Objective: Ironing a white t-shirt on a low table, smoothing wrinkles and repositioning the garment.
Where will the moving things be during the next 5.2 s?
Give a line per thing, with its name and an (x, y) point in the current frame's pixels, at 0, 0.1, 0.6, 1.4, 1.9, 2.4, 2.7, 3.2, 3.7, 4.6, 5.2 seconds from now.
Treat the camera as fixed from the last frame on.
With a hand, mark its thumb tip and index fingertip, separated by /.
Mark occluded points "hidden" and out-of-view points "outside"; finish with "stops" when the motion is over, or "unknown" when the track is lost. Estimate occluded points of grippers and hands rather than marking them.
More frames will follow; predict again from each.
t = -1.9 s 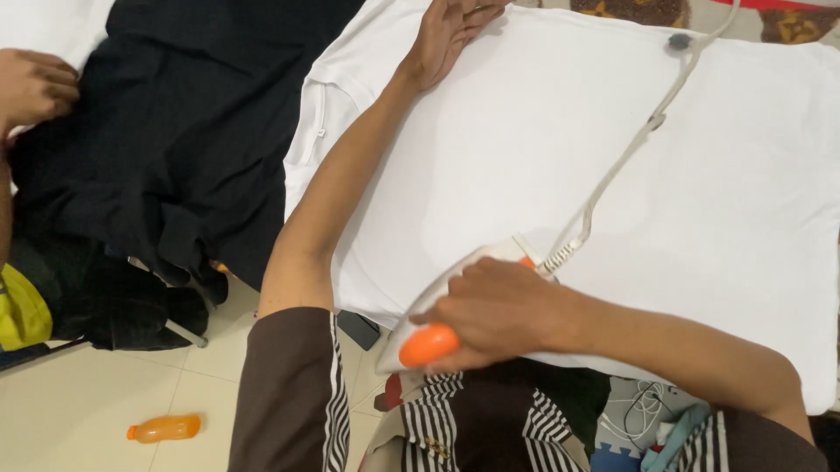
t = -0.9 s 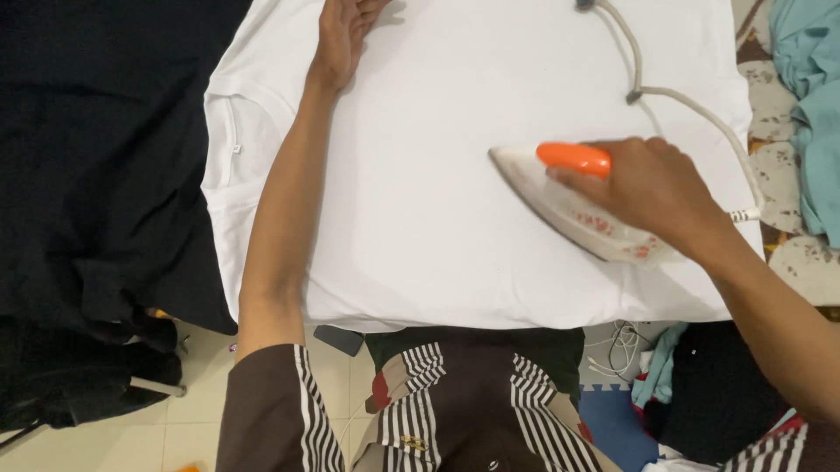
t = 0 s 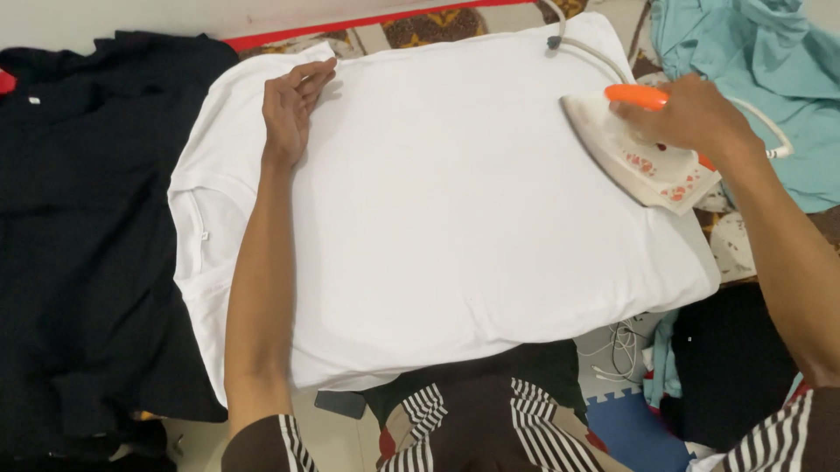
white iron with orange handle: (640, 147) (620, 175) (518, 146) (590, 84) (503, 113) (488, 78) (555, 88) (430, 171) (475, 227) (594, 169) (648, 192)
left hand: (285, 80)/(328, 62) (284, 78)/(327, 59) (203, 79)/(234, 48) (247, 72)/(285, 52) (270, 70)/(300, 67) (285, 79)/(309, 75) (289, 85)/(310, 77) (282, 83)/(309, 80) (289, 83)/(313, 81) (294, 76)/(319, 70) (302, 75)/(324, 65)
right hand: (624, 117)/(658, 129) (605, 166)/(646, 172) (490, 116)/(527, 124) (571, 37)/(610, 62) (468, 91)/(493, 78) (457, 33)/(498, 39) (531, 47)/(568, 63) (401, 168)/(405, 154) (460, 230)/(457, 201) (585, 172)/(588, 149) (627, 176)/(652, 164)

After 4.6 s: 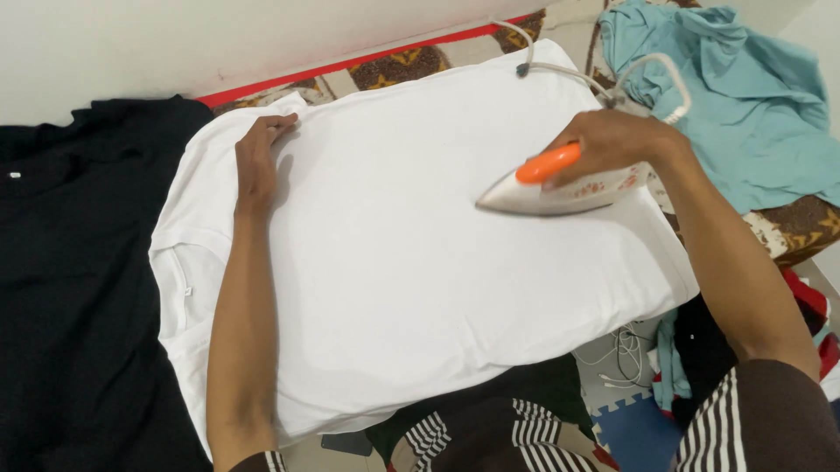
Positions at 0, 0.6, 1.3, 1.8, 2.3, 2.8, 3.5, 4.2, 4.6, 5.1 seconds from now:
white iron with orange handle: (564, 184) (622, 197) (592, 247) (624, 118) (493, 174) (342, 184) (225, 183) (404, 118) (530, 82) (631, 4)
left hand: (267, 130)/(292, 121) (276, 128)/(296, 116) (277, 130)/(297, 118) (266, 127)/(290, 116) (191, 131)/(224, 110) (28, 141)/(53, 117) (6, 132)/(22, 110) (266, 136)/(246, 119) (273, 137)/(251, 114) (276, 135)/(251, 110)
right hand: (557, 188)/(557, 165) (597, 187)/(619, 172) (579, 244)/(579, 222) (608, 70)/(661, 76) (473, 163)/(493, 149) (311, 170)/(337, 147) (167, 168)/(200, 138) (371, 90)/(392, 64) (501, 58)/(528, 56) outside

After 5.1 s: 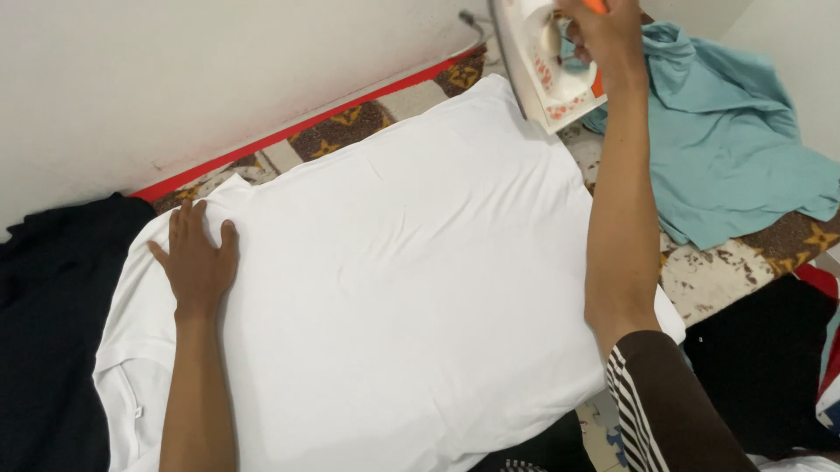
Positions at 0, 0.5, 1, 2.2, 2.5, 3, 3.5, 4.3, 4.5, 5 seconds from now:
white iron with orange handle: (551, 59) (543, 39) (540, 46) (543, 40) (551, 39) (498, 91) stops
white t-shirt: (381, 308) (381, 308) (381, 308) (381, 308) (402, 306) (398, 310) (398, 303) (404, 311) (404, 309) (405, 302)
left hand: (230, 226)/(203, 205) (228, 228)/(202, 208) (228, 225)/(201, 206) (194, 221)/(166, 214) (162, 226)/(159, 233) (150, 215)/(178, 258) (163, 228)/(144, 210) (157, 300)/(161, 275) (209, 316)/(173, 280) (137, 273)/(118, 266)
right hand: (564, 4)/(570, 5) outside/(579, 11) outside/(582, 14) (577, 33)/(560, 30) (597, 30)/(574, 29) (515, 26)/(520, 9) (356, 189)/(362, 177) (360, 192)/(359, 175) (358, 199)/(347, 177) (293, 188)/(302, 177)

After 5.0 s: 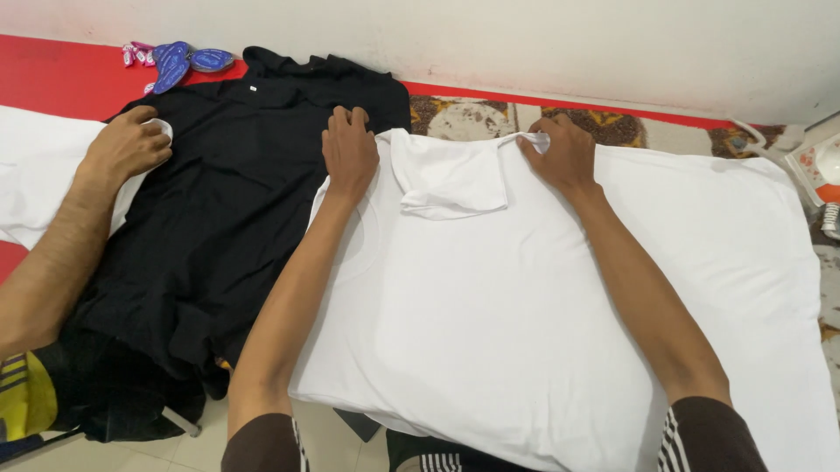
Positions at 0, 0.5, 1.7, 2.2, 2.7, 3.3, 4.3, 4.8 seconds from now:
white iron with orange handle: (820, 164) (820, 164) (820, 164) (820, 164) (820, 164) (820, 164) (820, 164) (717, 148)
left hand: (369, 136)/(363, 123) (402, 233)/(397, 216) (389, 150)/(361, 141) (393, 145)/(372, 120) (396, 207)/(383, 188) (392, 192)/(393, 158) (388, 182)/(380, 165) (386, 176)/(376, 164)
right hand: (519, 140)/(533, 135) (439, 216)/(432, 196) (451, 190)/(456, 184) (445, 209)/(457, 157) (444, 213)/(453, 158) (449, 215)/(444, 177) unknown

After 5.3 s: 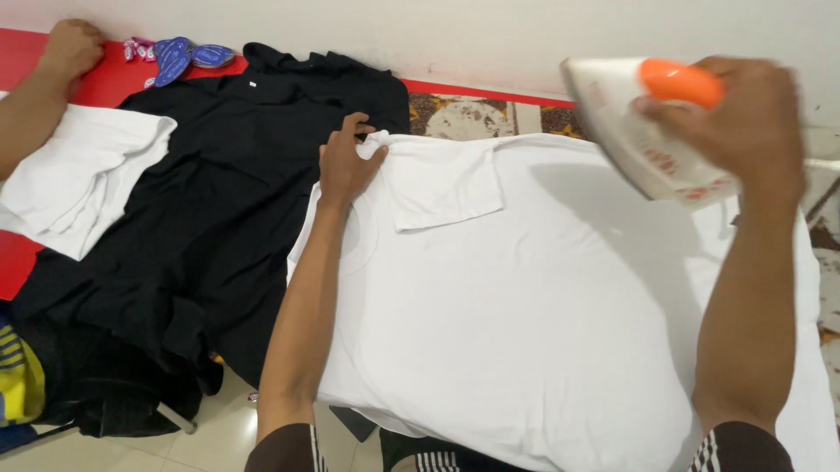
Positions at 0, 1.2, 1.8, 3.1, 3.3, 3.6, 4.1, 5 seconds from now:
white iron with orange handle: (656, 131) (459, 158) (462, 168) (465, 161) (461, 151) (454, 140) (472, 159) (463, 163)
left hand: (384, 154)/(366, 118) (377, 141)/(378, 146) (375, 138)/(375, 141) (374, 135)/(372, 131) (386, 142)/(374, 150) (402, 182)/(386, 181) (387, 176)/(380, 179) (383, 150)/(360, 140)
right hand: (651, 108)/(688, 81) (428, 146)/(452, 122) (438, 170)/(453, 154) (432, 145)/(467, 132) (427, 133)/(460, 113) (420, 121)/(449, 94) (448, 161)/(475, 144) (432, 167)/(448, 147)

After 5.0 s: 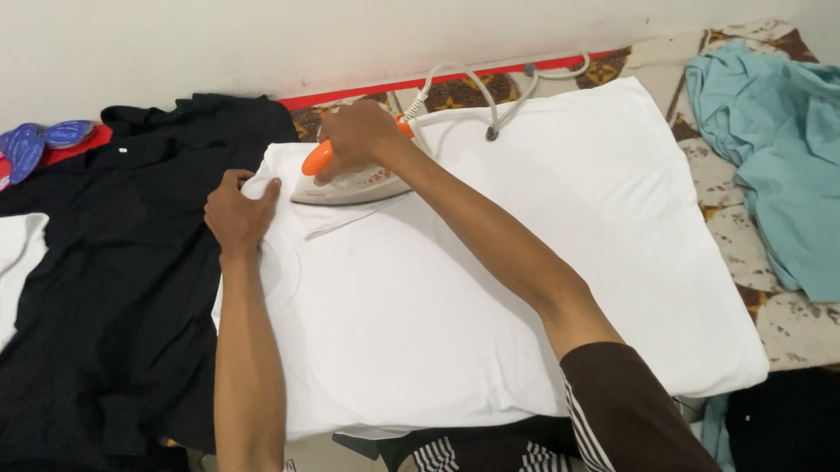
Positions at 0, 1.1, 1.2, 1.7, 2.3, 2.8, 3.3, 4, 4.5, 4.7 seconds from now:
white iron with orange handle: (354, 174) (488, 263) (491, 228) (575, 137) (640, 185) (631, 183) (672, 221) (635, 188) (622, 347) (603, 242)
left hand: (276, 183)/(250, 179) (273, 191)/(248, 181) (278, 193)/(251, 166) (319, 207)/(316, 176) (318, 206)/(316, 174) (318, 204)/(317, 175) stops
right hand: (324, 187)/(336, 163) (469, 272)/(483, 250) (459, 230)/(480, 208) (544, 124)/(596, 119) (606, 166)/(666, 165) (604, 189)/(654, 180) (634, 197)/(691, 205) (599, 181)/(652, 183) (622, 368)/(641, 347) (575, 227)/(598, 222)

